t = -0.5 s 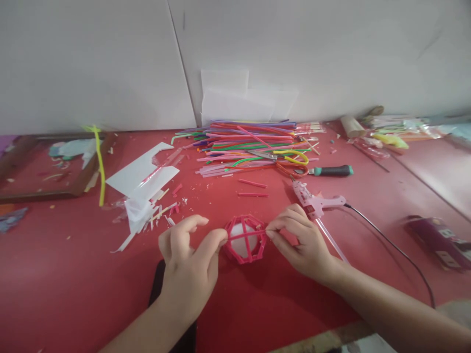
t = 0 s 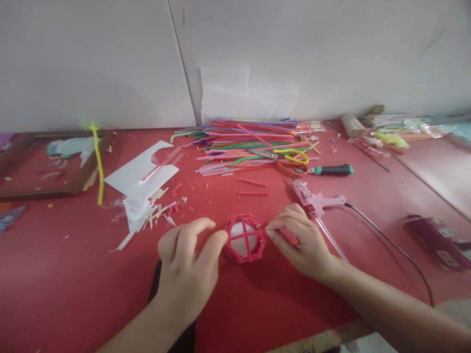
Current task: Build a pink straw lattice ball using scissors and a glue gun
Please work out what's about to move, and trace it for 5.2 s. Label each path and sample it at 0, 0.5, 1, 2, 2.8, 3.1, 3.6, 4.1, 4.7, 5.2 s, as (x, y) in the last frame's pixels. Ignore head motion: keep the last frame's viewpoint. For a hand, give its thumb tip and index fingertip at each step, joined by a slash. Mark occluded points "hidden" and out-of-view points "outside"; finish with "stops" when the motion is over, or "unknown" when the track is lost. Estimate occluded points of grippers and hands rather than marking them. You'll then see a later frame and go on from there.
short pink straw piece: (246, 234) (245, 234) (246, 234) (246, 234) (245, 234) (247, 240) (242, 239) (250, 245) stops
left hand: (209, 239)/(224, 238) (210, 240)/(225, 237) (205, 239)/(226, 236) (207, 237)/(225, 236) (207, 237)/(218, 226) (217, 231)/(225, 214) (216, 230)/(219, 231) (224, 245)/(226, 239) (230, 273)/(241, 252) (233, 272)/(244, 245)
right hand: (271, 229)/(269, 235) (271, 228)/(269, 235) (271, 229)/(269, 236) (271, 231)/(269, 236) (285, 230)/(273, 229) (263, 260)/(262, 249) (280, 232)/(270, 228) (270, 269)/(260, 247) (269, 279)/(256, 256) (269, 278)/(257, 256)

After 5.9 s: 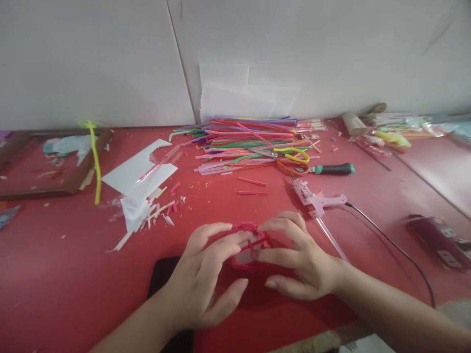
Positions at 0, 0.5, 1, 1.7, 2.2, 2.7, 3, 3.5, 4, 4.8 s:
pink straw lattice ball: (249, 247) (249, 247) (247, 245) (244, 238) (246, 238) (247, 240) (246, 239) (250, 244) stops
short pink straw piece: (251, 245) (251, 245) (249, 243) (247, 235) (248, 235) (248, 237) (247, 236) (251, 240) stops
left hand: (234, 274)/(241, 246) (238, 274)/(241, 247) (252, 271)/(229, 226) (248, 272)/(225, 230) (252, 274)/(246, 224) (243, 258)/(227, 214) (247, 264)/(225, 216) (220, 237)/(224, 232) (246, 292)/(240, 242) outside/(243, 242)
right hand: (268, 281)/(255, 259) (269, 280)/(258, 254) (267, 252)/(267, 222) (266, 256)/(261, 228) (263, 260)/(255, 232) (264, 263)/(265, 218) (265, 250)/(267, 216) (279, 234)/(266, 220) (271, 266)/(259, 241) (265, 272)/(252, 239)

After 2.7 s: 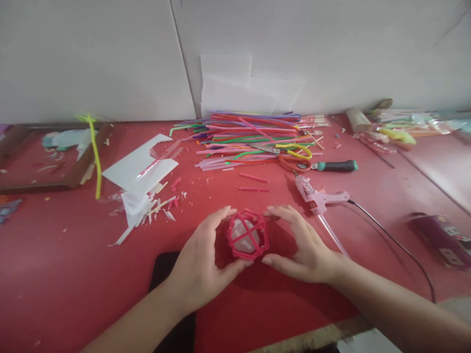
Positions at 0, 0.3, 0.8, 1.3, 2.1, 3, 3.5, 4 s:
short pink straw piece: (249, 232) (248, 232) (252, 236) (251, 235) (251, 235) (251, 236) (253, 237) (252, 223)
left hand: (244, 254)/(228, 210) (248, 260)/(226, 211) (221, 233)/(225, 227) (247, 287)/(241, 237) outside/(244, 238) outside/(244, 238) (243, 261)/(236, 214) (249, 259)/(225, 211)
right hand: (264, 259)/(267, 214) (266, 246)/(268, 212) (280, 230)/(268, 216) (272, 262)/(260, 237) (265, 268)/(253, 235) (267, 271)/(257, 246) (259, 263)/(258, 214) (280, 236)/(266, 212)

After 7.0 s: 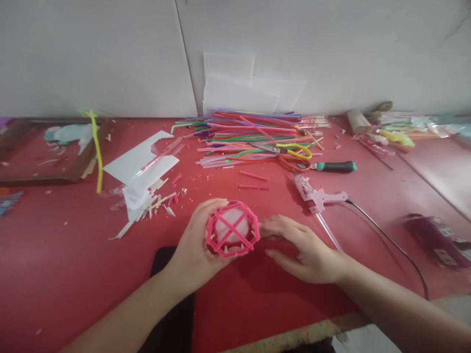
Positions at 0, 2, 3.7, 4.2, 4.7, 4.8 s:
pink hot glue gun: (316, 196) (302, 248) (304, 245) (300, 258) (302, 210) (302, 204)
short pink straw piece: (233, 228) (240, 229) stops
right hand: (272, 249)/(254, 233) (301, 253)/(288, 241) (305, 252)/(296, 244) (300, 257)/(288, 245) unknown

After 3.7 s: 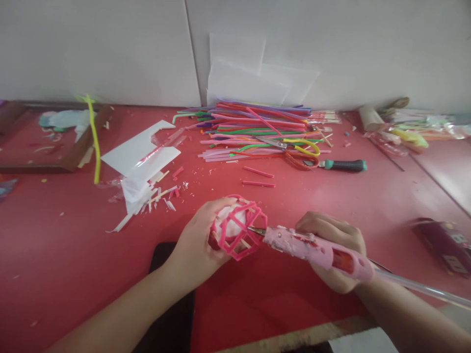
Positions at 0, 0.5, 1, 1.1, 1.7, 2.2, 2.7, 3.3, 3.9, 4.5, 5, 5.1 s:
pink straw lattice ball: (239, 228) (240, 228) (242, 229) (241, 229) (243, 229) (245, 241) (249, 239) (254, 236) stops
pink hot glue gun: (314, 249) (311, 263) (310, 210) (310, 203) (321, 188) (323, 190) (326, 192) stops
short pink straw piece: (258, 172) (258, 172) (258, 172) (258, 172) (258, 172) (260, 173) (268, 161) (268, 222) (263, 241) (262, 242) (274, 250) (276, 253)
short pink straw piece: (244, 229) (245, 227) (246, 228) (245, 226) (243, 226) (245, 237) (249, 234) (253, 232) stops
left hand: (246, 243)/(235, 204) (245, 242)/(235, 202) (243, 242)/(236, 204) (242, 243)/(235, 204) (234, 254)/(222, 194) (243, 257)/(228, 202) (242, 258)/(238, 211) (233, 249)/(231, 217) (235, 240)/(238, 237) (237, 242)/(238, 238) (238, 248)/(243, 253) (238, 250)/(242, 255)

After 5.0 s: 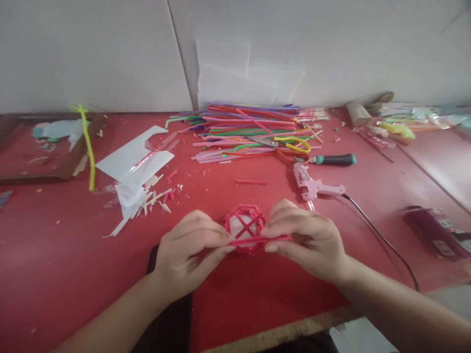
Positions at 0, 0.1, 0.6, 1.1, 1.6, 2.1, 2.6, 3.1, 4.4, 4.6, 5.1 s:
short pink straw piece: (258, 240) (260, 243) (259, 247) (256, 249) (248, 225) (247, 226) (248, 226) (246, 222) (246, 233) (248, 225) (248, 220)
left hand: (230, 243)/(235, 247) (231, 246)/(234, 250) (231, 248)/(233, 252) (234, 252)/(233, 257) (218, 230)/(226, 230) (220, 224)/(222, 231) (220, 224)/(221, 234) (218, 224)/(218, 233) (215, 230)/(218, 240) (216, 231)/(220, 237) (217, 229)/(220, 233)
right hand: (265, 248)/(260, 236) (266, 251)/(262, 239) (275, 251)/(272, 242) (279, 252)/(282, 256) (275, 223)/(274, 224) (271, 224)/(277, 229) (270, 226)/(274, 230) (269, 225)/(276, 229) (275, 229)/(276, 230) (276, 224)/(279, 227) (274, 225)/(278, 228)

